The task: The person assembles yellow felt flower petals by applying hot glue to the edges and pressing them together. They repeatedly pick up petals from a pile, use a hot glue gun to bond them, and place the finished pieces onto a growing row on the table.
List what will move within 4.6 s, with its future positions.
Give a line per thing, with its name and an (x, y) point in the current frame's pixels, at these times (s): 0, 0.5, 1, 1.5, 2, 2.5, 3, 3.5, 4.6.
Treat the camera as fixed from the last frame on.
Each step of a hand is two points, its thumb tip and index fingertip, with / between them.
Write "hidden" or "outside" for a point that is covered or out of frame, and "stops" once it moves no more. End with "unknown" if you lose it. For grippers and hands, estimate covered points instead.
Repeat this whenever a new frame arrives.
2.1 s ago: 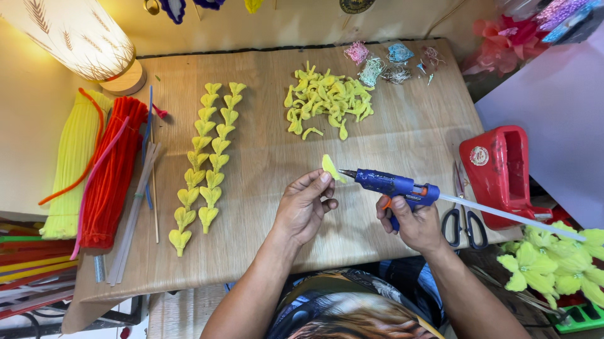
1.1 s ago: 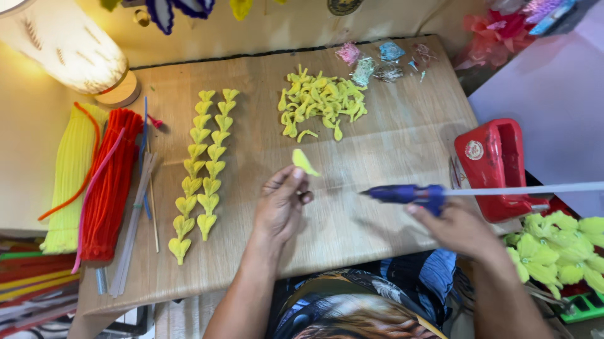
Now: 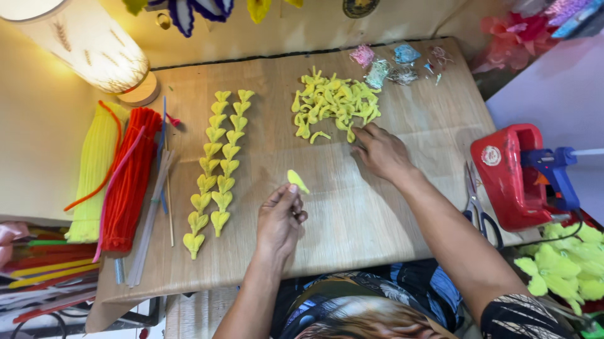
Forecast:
yellow petal: (295, 180) (312, 169) (307, 170) (317, 179) (321, 177) stops
yellow petal: (350, 135) (323, 201) (323, 198) (336, 178) (332, 177) stops
left hand: (295, 187)/(296, 186) (313, 180)/(313, 176) (305, 180)/(305, 174) (315, 186)/(315, 184) (320, 184)/(320, 184) (323, 182)/(322, 182) stops
right hand: (356, 149)/(353, 131) (327, 200)/(322, 206) (324, 203)/(323, 204) (340, 178)/(338, 179) (334, 178)/(335, 179) (333, 180)/(333, 179) stops

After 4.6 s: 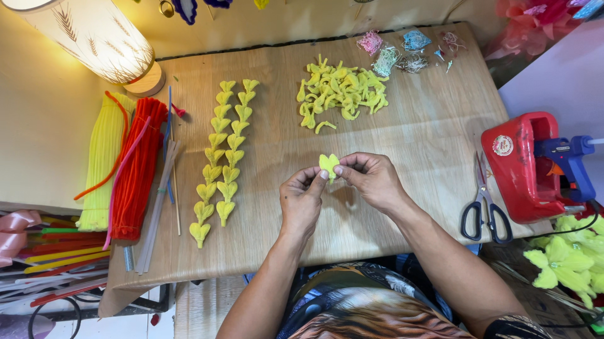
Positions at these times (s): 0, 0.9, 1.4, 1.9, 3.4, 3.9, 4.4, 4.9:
yellow petal: (325, 164) (323, 163) (324, 163) (324, 165) (325, 167) (319, 170) (312, 187) (317, 183)
yellow petal: (333, 163) (333, 162) (332, 163) (332, 164) (333, 167) (327, 170) (321, 187) (324, 183)
left hand: (328, 170)/(328, 169) (327, 169)/(327, 168) (327, 170)/(327, 167) (326, 171)/(327, 169) (326, 175)/(327, 175) (302, 184)/(301, 182) (306, 198)/(308, 193) (302, 193)/(302, 193)
right hand: (336, 169)/(336, 166) (335, 168)/(334, 165) (335, 169)/(334, 166) (335, 171)/(334, 167) (335, 175)/(333, 178) (327, 185)/(326, 181) (325, 192)/(322, 194) (330, 186)/(325, 191)

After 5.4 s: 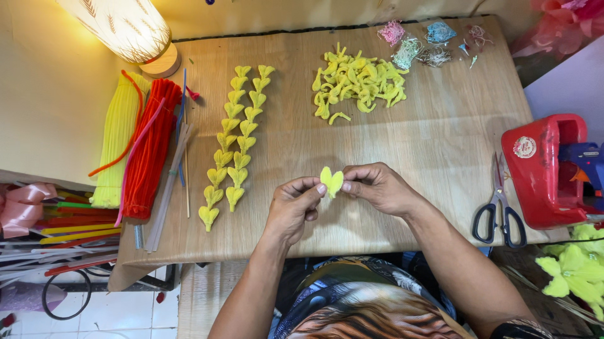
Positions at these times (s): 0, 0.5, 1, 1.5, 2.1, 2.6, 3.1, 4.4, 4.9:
yellow petal: (327, 177) (312, 175) (313, 170) (322, 170) (326, 168) (289, 186) hidden hidden (240, 69)
yellow petal: (337, 180) (326, 173) (326, 169) (334, 170) (336, 168) (300, 185) hidden hidden (248, 68)
yellow heart-shaped petal pair: (265, 71) (265, 71) (265, 71) (265, 71) (265, 71) (265, 71) (265, 71) (265, 71) (316, 103)
left hand: (325, 187)/(324, 184) (319, 182)/(317, 181) (317, 178)/(316, 177) (323, 179)/(323, 179) (329, 176)/(329, 175) (290, 196)/(290, 193) (227, 217)/(228, 217) (261, 69)/(263, 54) (309, 110)/(314, 106)
right hand: (339, 187)/(338, 193) (349, 174)/(345, 179) (346, 179)/(350, 179) (349, 165)/(342, 182) (340, 178)/(336, 178) (334, 191)/(328, 185) (343, 186)/(344, 183) (537, 203)/(546, 228) (588, 176)/outside

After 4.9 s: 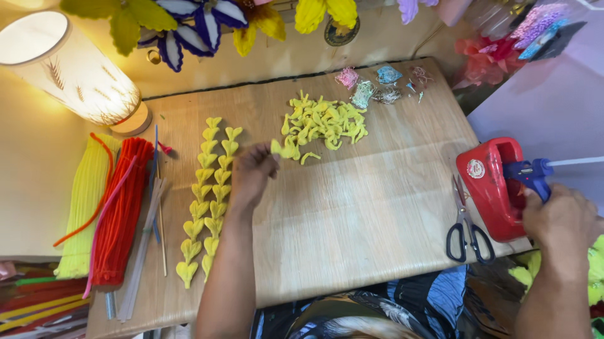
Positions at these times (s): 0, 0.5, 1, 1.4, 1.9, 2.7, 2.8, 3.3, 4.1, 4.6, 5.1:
blue hot glue gun: (528, 173) (457, 196) (399, 206) (398, 206) (397, 208) (542, 176) (527, 171) (520, 179) stops
yellow heart-shaped petal pair: (282, 149) (320, 181) (332, 187) (333, 188) (331, 188) (288, 180) (288, 181) (269, 188) (295, 181) (291, 183) (298, 189)
yellow petal: hidden hidden hidden hidden hidden hidden hidden hidden (311, 219) (308, 207) (340, 184)
left hand: (277, 156)/(281, 152) (317, 192)/(312, 194) (326, 194)/(330, 198) (328, 196)/(332, 199) (327, 196)/(330, 199) (284, 191)/(286, 193) (284, 192)/(284, 195) (266, 196)/(267, 201) (293, 191)/(295, 189) (291, 195)/(291, 192) (297, 196)/(297, 197)
right hand: (530, 189)/(548, 186) (455, 213)/(431, 208) (401, 214)/(384, 222) (402, 213)/(386, 225) (400, 215)/(389, 229) (529, 177)/(553, 197) (509, 173)/(536, 191) (365, 185)/(358, 176) (307, 214)/(304, 213) (305, 217)/(307, 215) (343, 187)/(341, 189)

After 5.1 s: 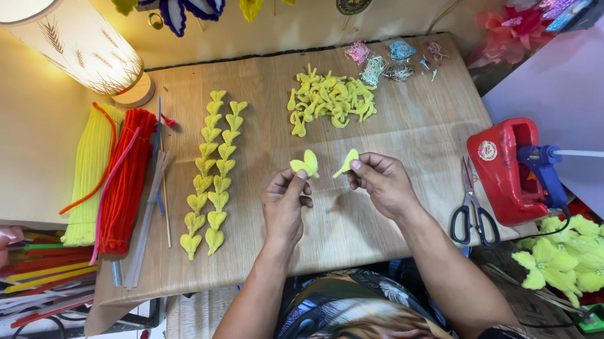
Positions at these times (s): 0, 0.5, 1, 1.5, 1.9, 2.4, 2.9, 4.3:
yellow heart-shaped petal pair: (306, 165) (319, 169) (320, 169) (319, 169) (320, 170) (321, 169) stops
yellow petal: (349, 161) (342, 163) stops
left hand: (304, 172)/(304, 173) (317, 176)/(317, 178) (319, 176)/(319, 179) (319, 176)/(319, 179) (319, 176)/(320, 180) (321, 177)/(322, 179) (324, 177)/(325, 179) (325, 173)/(325, 178)
right hand: (352, 163)/(350, 166) (343, 167)/(342, 168) stops

